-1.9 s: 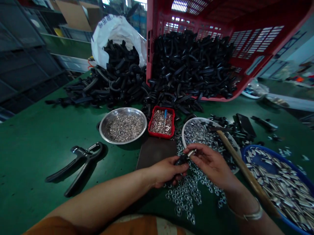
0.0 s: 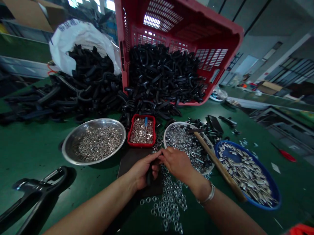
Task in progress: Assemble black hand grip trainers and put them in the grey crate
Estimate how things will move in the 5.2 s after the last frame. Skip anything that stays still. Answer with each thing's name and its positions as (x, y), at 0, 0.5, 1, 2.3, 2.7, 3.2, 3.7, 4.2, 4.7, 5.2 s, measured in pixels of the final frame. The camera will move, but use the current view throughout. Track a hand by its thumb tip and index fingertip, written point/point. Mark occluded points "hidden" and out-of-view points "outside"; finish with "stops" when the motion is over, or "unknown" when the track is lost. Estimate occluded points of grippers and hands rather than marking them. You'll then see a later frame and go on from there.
black plastic grip handle with slotted head: (150, 172) (149, 175) (146, 174) (147, 154) (145, 154) (150, 158) (140, 166) stops
steel coil spring: (156, 150) (155, 150) (153, 151) hidden hidden (154, 146) (153, 162) stops
adjusting screw with black knob: hidden (206, 162) (164, 157) (157, 150) (155, 151) (154, 159) (144, 165) stops
hammer with wooden handle: (216, 161) (216, 161) (216, 161) (216, 161) (216, 161) (216, 161) (216, 161) (210, 153) (214, 158) (206, 167)
left hand: (161, 152)/(160, 158) (158, 149)/(160, 157) (154, 149)/(157, 159) (153, 150)/(152, 153) (154, 149)/(151, 154) (160, 171)/(153, 160) (144, 179)/(144, 151) (140, 133)/(139, 133) (141, 131)/(143, 128) (148, 152)/(146, 152)
right hand: (157, 157)/(158, 153) (205, 164)/(204, 161) (168, 162)/(165, 154) (159, 150)/(160, 164) (158, 152)/(158, 157) (156, 156)/(157, 178) (153, 161)/(156, 160) (206, 151)/(206, 151) (209, 167)/(211, 155) (202, 181)/(204, 168)

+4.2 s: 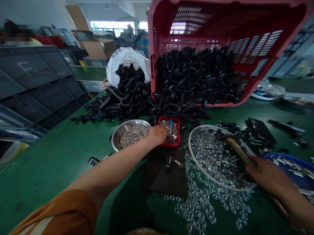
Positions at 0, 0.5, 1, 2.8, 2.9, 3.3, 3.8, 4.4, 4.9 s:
black plastic grip handle with slotted head: (166, 163) (166, 163) (166, 163) (166, 161) (172, 158) (170, 159) (167, 161) (166, 175) (168, 172)
steel coil spring: (178, 163) (178, 163) (178, 163) (172, 152) (173, 151) (176, 149) (182, 146) (181, 160) (179, 161)
adjusting screw with black knob: (169, 164) (169, 164) (169, 164) (174, 161) (179, 157) (178, 158) (176, 157) (173, 175) hidden
hammer with wooden handle: (252, 166) (255, 170) (242, 179) hidden (237, 174) stops
curved black plastic grip handle: (110, 138) (110, 138) (110, 138) (110, 138) (110, 138) (109, 136) (84, 120) (158, 158) (163, 157)
left hand: (167, 134)/(165, 134) (167, 132)/(168, 129) (173, 152)/(172, 152) (180, 178)/(166, 149) (186, 179)/(169, 148) (105, 138)/(109, 134) (61, 119)/(71, 112) (158, 142)/(162, 144) (164, 149)/(171, 152)
right hand: (245, 163)/(246, 163) (248, 181)/(253, 168) (238, 194)/(242, 181) unknown

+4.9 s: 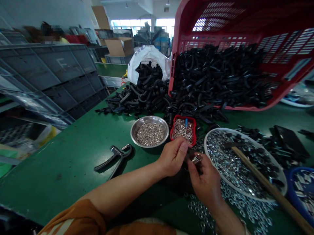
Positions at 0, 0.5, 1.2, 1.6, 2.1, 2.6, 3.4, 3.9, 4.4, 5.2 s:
black plastic grip handle with slotted head: (191, 167) hidden hidden (186, 165) (184, 164) (183, 165) (183, 165) (183, 165) (186, 168) (186, 168)
steel coil spring: (196, 159) (191, 161) (192, 157) (192, 155) (191, 162) stops
adjusting screw with black knob: hidden hidden hidden (188, 167) (185, 170) (185, 172) stops
left hand: (188, 145)/(193, 150) (185, 145)/(189, 154) (191, 143)/(190, 140) (196, 178)/(181, 148) (189, 183)/(187, 150) (182, 135)/(180, 135) (183, 150)/(185, 150) (185, 156)/(182, 155) (186, 157)/(183, 157) (186, 158)/(182, 158)
right hand: (189, 161)/(190, 156) (184, 163)/(182, 164) (190, 153)/(187, 158) (189, 152)/(183, 154) (182, 133)/(179, 132) (195, 139)/(196, 140) (198, 159)/(195, 159) (199, 166)/(194, 158) stops

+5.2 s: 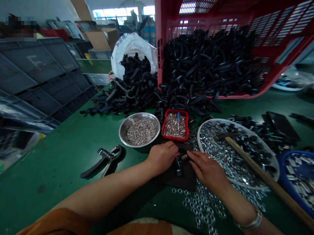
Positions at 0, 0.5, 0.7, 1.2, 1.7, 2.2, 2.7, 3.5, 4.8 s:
black plastic grip handle with slotted head: (177, 166) (177, 170) (177, 170) (173, 151) (168, 150) (152, 153) stops
steel coil spring: (184, 157) (183, 158) (184, 159) (183, 156) (180, 154) (178, 156) stops
adjusting screw with black knob: (179, 169) (178, 170) (179, 170) (175, 148) (172, 148) (170, 149) (167, 150) stops
curved black plastic grip handle: (182, 150) (180, 153) (172, 151) (168, 173) (169, 168) (159, 169) stops
left hand: (178, 155)/(175, 154) (182, 181)/(177, 155) (179, 182)/(176, 156) (178, 156)/(168, 158) (172, 149)/(171, 141) (145, 134)/(145, 134) (142, 128)/(141, 130) (152, 128)/(152, 129) (160, 150)/(160, 149)
right hand: (193, 162)/(187, 152) (195, 166)/(187, 154) (196, 164)/(187, 154) (188, 157)/(185, 155) (180, 126)/(180, 126) unknown

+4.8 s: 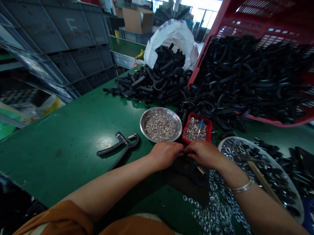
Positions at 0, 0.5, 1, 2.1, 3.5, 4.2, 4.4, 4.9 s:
left hand: (181, 154)/(180, 152) (179, 160)/(180, 158) (192, 155)/(189, 156) (191, 159)/(185, 157) (195, 161)/(191, 161) (201, 159)/(196, 164) (188, 159)/(189, 159) (187, 161)/(188, 158)
right hand: (189, 155)/(184, 154) (186, 155)/(182, 155) (216, 174)/(214, 173) (212, 172)/(209, 165) (210, 172)/(205, 163) (207, 166)/(204, 166) (199, 172)/(197, 171) (200, 174)/(197, 171)

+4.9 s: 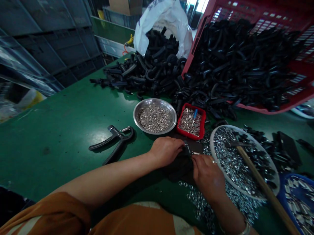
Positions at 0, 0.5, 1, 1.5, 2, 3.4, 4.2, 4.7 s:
black plastic grip handle with slotted head: (186, 150) (186, 150) (186, 150) (186, 150) (186, 150) (186, 150) (186, 150) (172, 150)
steel coil spring: (196, 154) (196, 154) (196, 154) (196, 154) (196, 154) (196, 154) (196, 154) (182, 149)
adjusting screw with black knob: (187, 148) (187, 148) (187, 148) (187, 148) (187, 148) (187, 148) (187, 148) (173, 145)
hammer with wooden handle: (260, 180) (260, 180) (260, 180) (260, 180) hidden (251, 197) (232, 192) hidden
curved black plastic grip handle: (181, 170) (181, 170) (181, 170) (181, 170) (181, 170) (181, 170) (181, 170) (172, 164)
left hand: (182, 149)/(183, 147) (190, 155)/(206, 144) (193, 158)/(209, 152) (188, 164)/(205, 158) (193, 192)/(197, 162) (179, 159)/(194, 156) (179, 154)/(181, 150) (161, 157)/(166, 150)
right hand: (194, 161)/(191, 158) (198, 168)/(191, 158) (200, 170)/(195, 161) (223, 173)/(218, 164) unknown

